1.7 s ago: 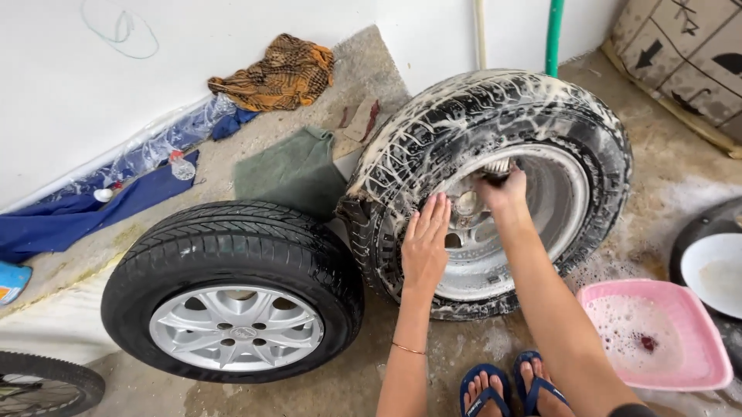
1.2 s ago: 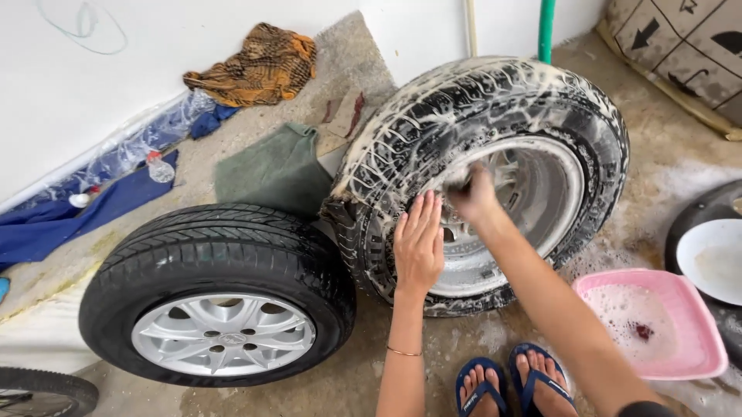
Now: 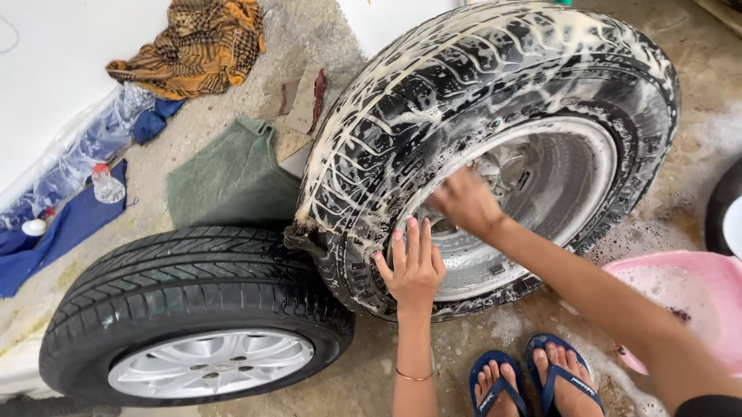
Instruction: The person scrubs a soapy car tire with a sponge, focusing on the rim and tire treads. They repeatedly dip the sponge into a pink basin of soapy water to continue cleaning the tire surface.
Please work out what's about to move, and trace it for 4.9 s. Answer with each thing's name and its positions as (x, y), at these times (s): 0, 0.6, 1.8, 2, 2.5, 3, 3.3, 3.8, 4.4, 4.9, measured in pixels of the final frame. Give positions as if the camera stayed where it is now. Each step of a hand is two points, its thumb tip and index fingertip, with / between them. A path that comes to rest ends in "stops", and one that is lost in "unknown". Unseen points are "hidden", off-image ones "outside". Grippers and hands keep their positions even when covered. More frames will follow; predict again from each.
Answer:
small red-brown scrub brush: (441, 195) (446, 196) (466, 167) (500, 150) (515, 176) (515, 163) (517, 179) (498, 182) (485, 190) (488, 182)
right hand: (432, 203)/(443, 200) (439, 199)/(445, 194) (456, 166)/(474, 163) (488, 155)/(510, 153) (516, 192)/(510, 177) (499, 181)/(520, 173) (504, 174)/(520, 192) (472, 200)/(496, 193) (471, 193)/(492, 192) (485, 184)/(500, 189)

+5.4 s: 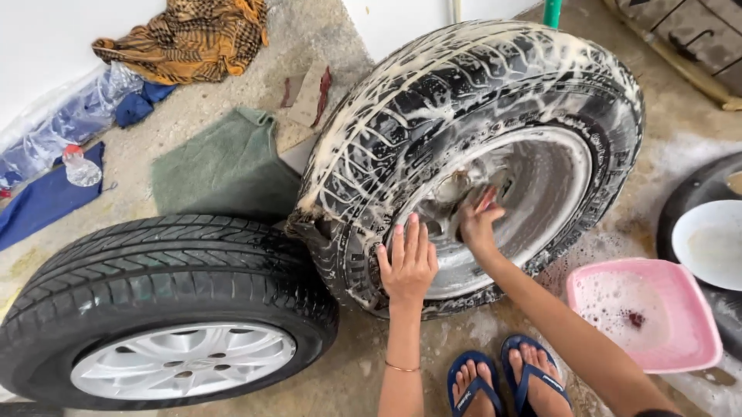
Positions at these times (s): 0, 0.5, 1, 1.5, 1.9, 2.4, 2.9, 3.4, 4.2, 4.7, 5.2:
small red-brown scrub brush: (483, 199) (447, 192) (454, 191) (460, 185) (449, 200) (447, 209) (442, 215) (441, 205) (440, 202) (430, 216) (437, 231)
right hand: (467, 206)/(483, 209) (449, 213)/(448, 188) (449, 207)/(450, 195) (471, 196)/(446, 187) (446, 216)/(447, 188) (433, 236)/(452, 190) (440, 224)/(439, 201) (444, 216)/(431, 206) (447, 214)/(434, 206) (434, 226)/(430, 216) (453, 244)/(440, 234)

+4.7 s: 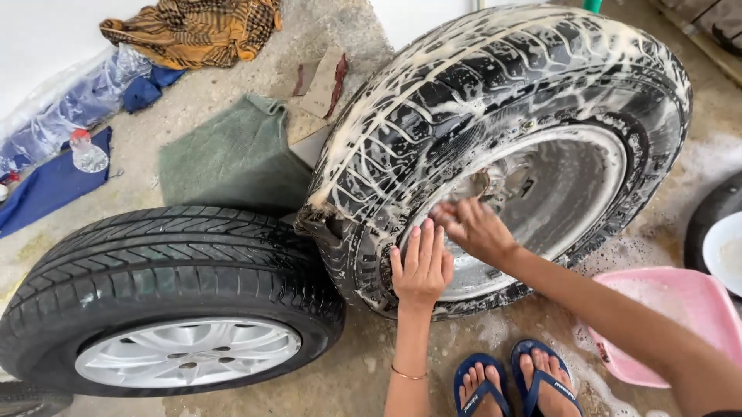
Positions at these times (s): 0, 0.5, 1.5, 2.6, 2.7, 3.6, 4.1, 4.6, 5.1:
small red-brown scrub brush: (445, 213) (451, 228) (471, 233) (477, 230) (482, 225) (473, 227) (476, 225) (431, 229) (456, 238)
left hand: (440, 246)/(443, 229) (436, 248)/(440, 229) (437, 246)/(440, 227) (437, 245)/(440, 227) (437, 246)/(440, 227) (438, 245)/(441, 229) (436, 255)/(446, 240) (434, 266)/(446, 253) (431, 265)/(444, 254)
right hand: (449, 223)/(445, 213) (467, 241)/(454, 231) (475, 253)/(476, 229) (471, 250)/(486, 232) (469, 242)/(486, 223) (465, 246)/(479, 226) (464, 245)/(480, 225) (436, 248)/(437, 233) (459, 256)/(457, 231)

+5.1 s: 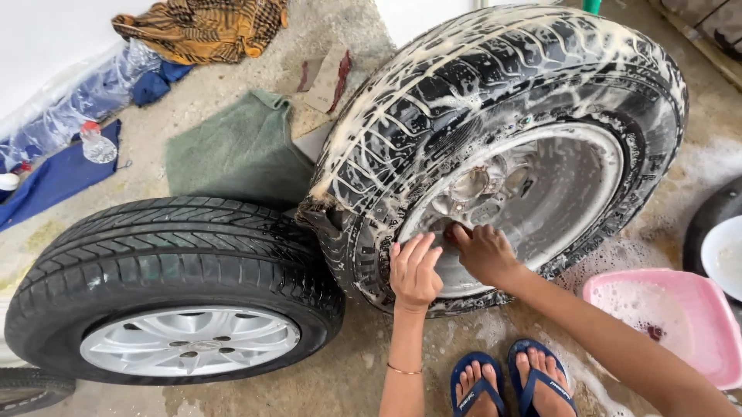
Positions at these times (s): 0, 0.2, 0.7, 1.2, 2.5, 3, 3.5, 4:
small red-brown scrub brush: (456, 233) (448, 229) (460, 245) (455, 244) (530, 208) (490, 239) (501, 235) (450, 254)
left hand: (428, 256)/(442, 246) (430, 256)/(442, 247) (432, 252)/(442, 243) (433, 252)/(442, 243) (440, 248)/(442, 240) (444, 272)/(431, 231) (425, 286)/(424, 238) (444, 280)/(434, 234)
right hand: (458, 251)/(456, 226) (460, 241)/(454, 229) (461, 256)/(470, 237) (460, 264)/(452, 249) (538, 230)/(526, 200) (480, 260)/(484, 231) (487, 253)/(493, 227) (437, 271)/(442, 235)

